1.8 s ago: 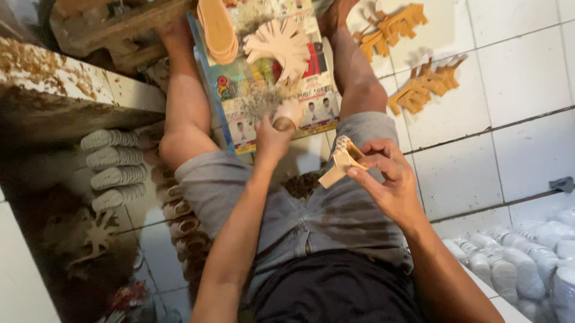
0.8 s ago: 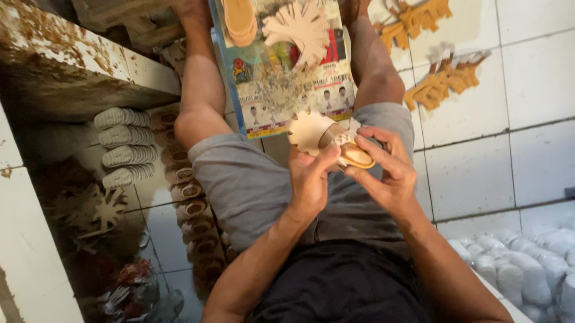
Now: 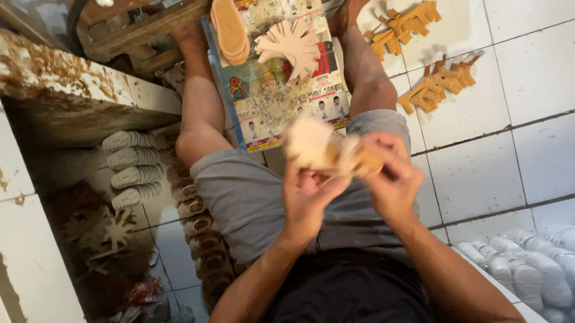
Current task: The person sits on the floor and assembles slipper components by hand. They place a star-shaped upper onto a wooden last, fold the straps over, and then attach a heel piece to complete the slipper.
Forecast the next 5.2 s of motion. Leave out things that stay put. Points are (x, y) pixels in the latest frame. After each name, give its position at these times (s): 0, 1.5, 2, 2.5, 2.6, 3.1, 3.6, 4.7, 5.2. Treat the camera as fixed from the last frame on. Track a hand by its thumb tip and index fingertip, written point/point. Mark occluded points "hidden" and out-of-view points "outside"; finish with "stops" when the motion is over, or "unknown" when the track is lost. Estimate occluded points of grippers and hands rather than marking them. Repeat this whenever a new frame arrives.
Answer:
wooden last with beige slipper upper and insole: (323, 148) (233, 175) (236, 175) (237, 177) (234, 179) (256, 194) (260, 191) (261, 154) (260, 183)
beige heel strap piece: (358, 157) (232, 177) (236, 178) (234, 177) (232, 178) (249, 200) (250, 200) (261, 160) (262, 191)
left hand: (340, 181)/(324, 152) (233, 177)/(223, 173) (235, 177)/(226, 173) (240, 179)/(230, 178) (241, 181)/(231, 179) (253, 216)/(243, 208) (256, 218)/(242, 210) (226, 203)/(251, 180) (244, 196)/(276, 178)
right hand: (355, 170)/(359, 147) (230, 167)/(232, 162) (232, 171)/(228, 161) (237, 172)/(238, 162) (238, 178)/(233, 166) (258, 212)/(254, 180) (246, 184)/(240, 179) (237, 136)/(238, 146) (232, 163)/(261, 146)

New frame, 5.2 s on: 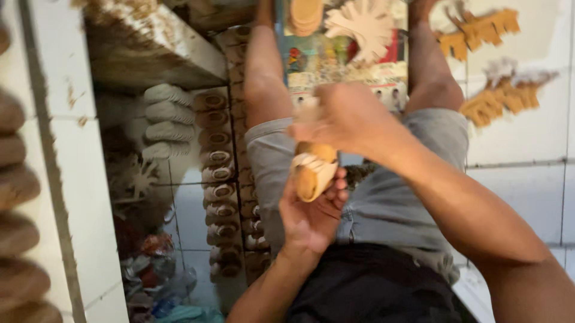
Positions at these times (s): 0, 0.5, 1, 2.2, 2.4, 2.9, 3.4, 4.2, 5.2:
wooden last with beige slipper upper and insole: (314, 160) (293, 141) (293, 155) (284, 126) (320, 109) (336, 110) (347, 168) (344, 137) (372, 148)
beige heel strap piece: (314, 169) (278, 159) (284, 165) (275, 160) (316, 132) (337, 142) (347, 140) (345, 128) (374, 143)
left hand: (292, 170)/(329, 159) (286, 174)/(268, 169) (286, 178)/(273, 172) (294, 167)/(257, 167) (325, 154)/(287, 137) (328, 150)/(308, 95) (315, 143)/(361, 133) (332, 144)/(303, 113) (365, 166)/(354, 135)
right hand: (293, 132)/(322, 122) (301, 151)/(284, 107) (283, 148)/(275, 141) (317, 123)/(320, 83) (338, 137)/(331, 109) (350, 140)/(342, 99) (395, 164)/(411, 97) (382, 150)/(355, 148) (390, 114)/(369, 115)

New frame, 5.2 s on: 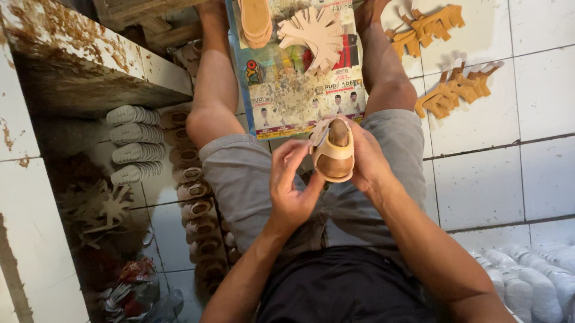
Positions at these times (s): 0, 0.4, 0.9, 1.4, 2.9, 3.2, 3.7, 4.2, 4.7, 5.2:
wooden last with beige slipper upper and insole: (333, 151) (282, 149) (305, 168) (310, 174) (332, 163) (334, 169) (336, 171) (292, 153) (295, 157) (319, 163)
beige heel strap piece: (332, 146) (269, 122) (300, 148) (309, 156) (334, 155) (333, 167) (336, 168) (280, 137) (287, 135) (321, 183)
left hand: (325, 170)/(309, 142) (240, 120)/(291, 109) (274, 141)/(310, 134) (286, 143)/(312, 138) (329, 185)/(297, 152) (339, 188)/(310, 156) (341, 190)/(319, 162) (267, 152)/(262, 120) (263, 146)/(268, 123) (294, 171)/(312, 155)
right hand: (346, 116)/(327, 119) (340, 157)/(334, 158) (331, 158)/(332, 129) (329, 160)/(331, 143) (343, 129)/(314, 136) (337, 129)/(313, 139) (336, 132)/(314, 144) (331, 166)/(324, 155) (319, 187)/(317, 154) (318, 133)/(314, 136)

